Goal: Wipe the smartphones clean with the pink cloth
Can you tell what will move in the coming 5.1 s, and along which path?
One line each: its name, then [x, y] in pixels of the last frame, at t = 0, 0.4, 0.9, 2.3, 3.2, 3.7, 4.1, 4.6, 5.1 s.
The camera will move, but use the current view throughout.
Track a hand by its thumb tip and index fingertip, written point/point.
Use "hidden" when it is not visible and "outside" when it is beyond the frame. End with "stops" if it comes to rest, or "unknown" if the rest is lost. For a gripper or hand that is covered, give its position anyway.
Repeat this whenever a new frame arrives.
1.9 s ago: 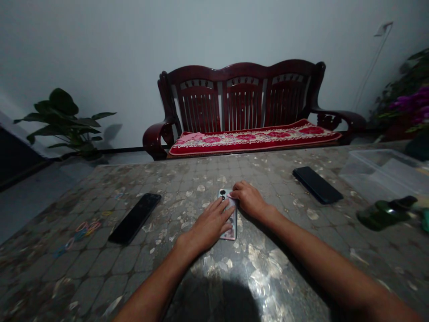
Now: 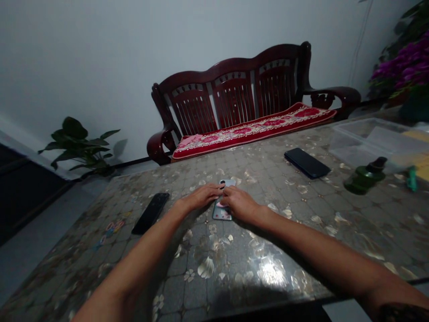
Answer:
silver smartphone with patterned back: [223, 199] [223, 199] [223, 199] [223, 199] [229, 187] [230, 183] [232, 182] [227, 183] [220, 185]
pink cloth: [221, 203] [220, 214] [224, 197] [234, 204] [240, 187] [239, 188] [239, 186] [231, 172] [223, 177]
left hand: [220, 198]/[227, 196] [220, 198]/[226, 192] [224, 190]/[230, 183] unknown
right hand: [225, 206]/[222, 208] [221, 212]/[222, 217] [223, 197]/[221, 198] [239, 202]/[233, 207] [245, 187]/[236, 182] [241, 189]/[235, 181] [238, 188]/[233, 181] [235, 174]/[228, 172] [226, 182]/[221, 179]

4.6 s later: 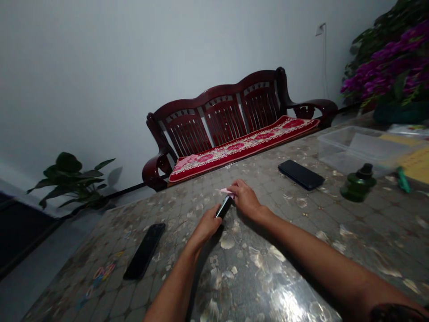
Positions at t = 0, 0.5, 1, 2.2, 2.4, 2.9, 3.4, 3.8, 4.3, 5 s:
pink cloth: [228, 192] [220, 199] [225, 188] [238, 182] [241, 182] [235, 200] [235, 203] stops
right hand: [232, 194]/[225, 193] [224, 204]/[219, 202] [229, 194]/[223, 192] [239, 186]/[231, 184] [241, 188]/[234, 183] [236, 205]/[227, 203] [238, 208]/[230, 202] [240, 207]/[231, 201] [235, 211]/[226, 207] [237, 204]/[230, 206]

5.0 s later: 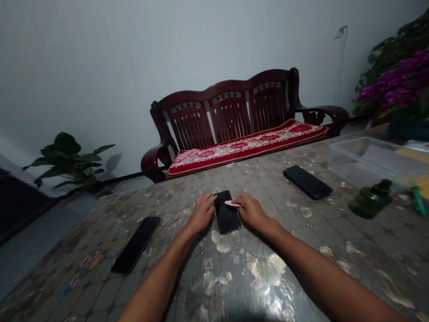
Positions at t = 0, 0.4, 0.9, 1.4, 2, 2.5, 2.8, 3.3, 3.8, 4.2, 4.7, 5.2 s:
pink cloth: [232, 204] [227, 198] [225, 205] [226, 206] [224, 204] [224, 203] [225, 210] [222, 199] [219, 199] [219, 195] [218, 206] [218, 217]
left hand: [212, 208]/[218, 198] [214, 204]/[222, 196] [214, 204]/[223, 197] [212, 205]/[222, 198] [211, 205]/[223, 198] [210, 205]/[223, 197] [209, 206]/[222, 197] [206, 205]/[218, 195] stops
right hand: [237, 206]/[229, 206] [231, 201]/[225, 202] [228, 207]/[224, 210] [230, 207]/[225, 210] [230, 205]/[224, 209] [230, 203]/[225, 208] [232, 207]/[226, 212] [228, 198]/[224, 203] [224, 198]/[221, 202] [223, 196]/[221, 199] [222, 206]/[219, 210] [224, 217]/[221, 222]

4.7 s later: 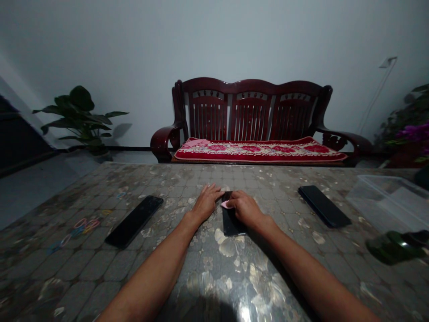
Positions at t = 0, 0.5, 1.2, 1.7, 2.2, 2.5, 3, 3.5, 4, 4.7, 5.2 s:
silver smartphone with patterned back: [233, 213] [233, 213] [233, 213] [233, 213] [234, 213] [234, 213] [233, 213] [232, 213] [232, 209] [231, 206] [232, 204]
pink cloth: [227, 205] [225, 216] [229, 235] [241, 229] [243, 220] [242, 222] [241, 223] [243, 216] [251, 208] [248, 209] [251, 211]
left hand: [212, 198]/[225, 193] [211, 199]/[224, 193] [212, 198]/[225, 193] [218, 201]/[231, 198] [225, 206]/[233, 202] [226, 206]/[233, 201] [225, 205]/[230, 202] [219, 229]/[233, 201] [223, 220]/[230, 198] [222, 213]/[226, 197] [227, 212]/[224, 197]
right hand: [231, 206]/[226, 209] [231, 217]/[227, 222] [237, 234]/[229, 239] [251, 230]/[240, 233] [249, 221]/[243, 225] [249, 225]/[241, 227] [251, 228]/[242, 229] [250, 218]/[240, 218] [258, 213]/[249, 211] [252, 212]/[246, 210] [255, 214]/[251, 218]

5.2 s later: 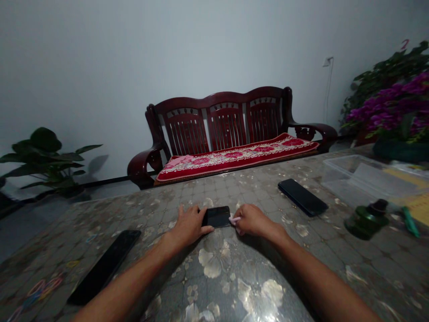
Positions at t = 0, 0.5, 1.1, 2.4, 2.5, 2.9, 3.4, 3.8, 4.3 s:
silver smartphone with patterned back: [214, 217] [216, 219] [222, 230] [221, 230] [223, 231] [223, 232] [223, 231] [224, 231] [221, 225]
pink cloth: [235, 220] [232, 207] [232, 208] [224, 204] [221, 208] [220, 210] [227, 213] [232, 204] [234, 206]
left hand: [211, 227]/[207, 211] [223, 228]/[208, 222] [212, 237]/[217, 225] [218, 256]/[220, 229] [221, 256]/[221, 230] [218, 260]/[221, 231] [221, 265]/[221, 232] [238, 257]/[226, 226] [220, 248]/[224, 223]
right hand: [238, 222]/[236, 228] [238, 210]/[232, 211] [237, 210]/[232, 213] [229, 206]/[224, 207] [228, 210]/[222, 211] [226, 211]/[220, 213] [233, 213]/[227, 214] [237, 207]/[231, 206] [236, 209]/[230, 205]

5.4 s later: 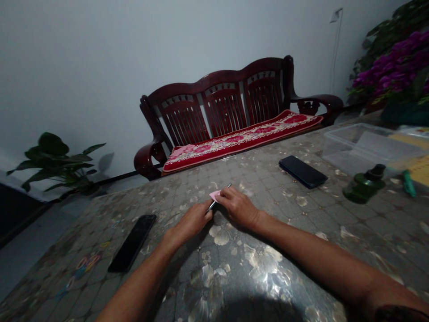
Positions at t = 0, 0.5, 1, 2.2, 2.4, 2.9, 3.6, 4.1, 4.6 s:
silver smartphone with patterned back: [217, 200] [216, 197] [222, 193] [217, 187] [216, 187] [217, 188] [212, 190] [213, 188] [222, 208]
pink cloth: [216, 195] [227, 183] [232, 186] [229, 180] [227, 179] [232, 189] [232, 194] [231, 201] [233, 189]
left hand: [210, 213]/[217, 205] [209, 208]/[214, 204] [220, 198]/[217, 199] [220, 190]/[218, 188] [220, 188]/[215, 184] [216, 183]/[210, 179] [207, 185]/[199, 182] [216, 189]/[209, 183] [228, 204]/[214, 185]
right hand: [224, 202]/[214, 196] [232, 187]/[222, 182] [235, 187]/[226, 182] [234, 180]/[221, 175] [233, 182]/[219, 174] [235, 190]/[223, 188] [234, 197]/[225, 193] [231, 202]/[227, 202] [234, 188]/[227, 184]

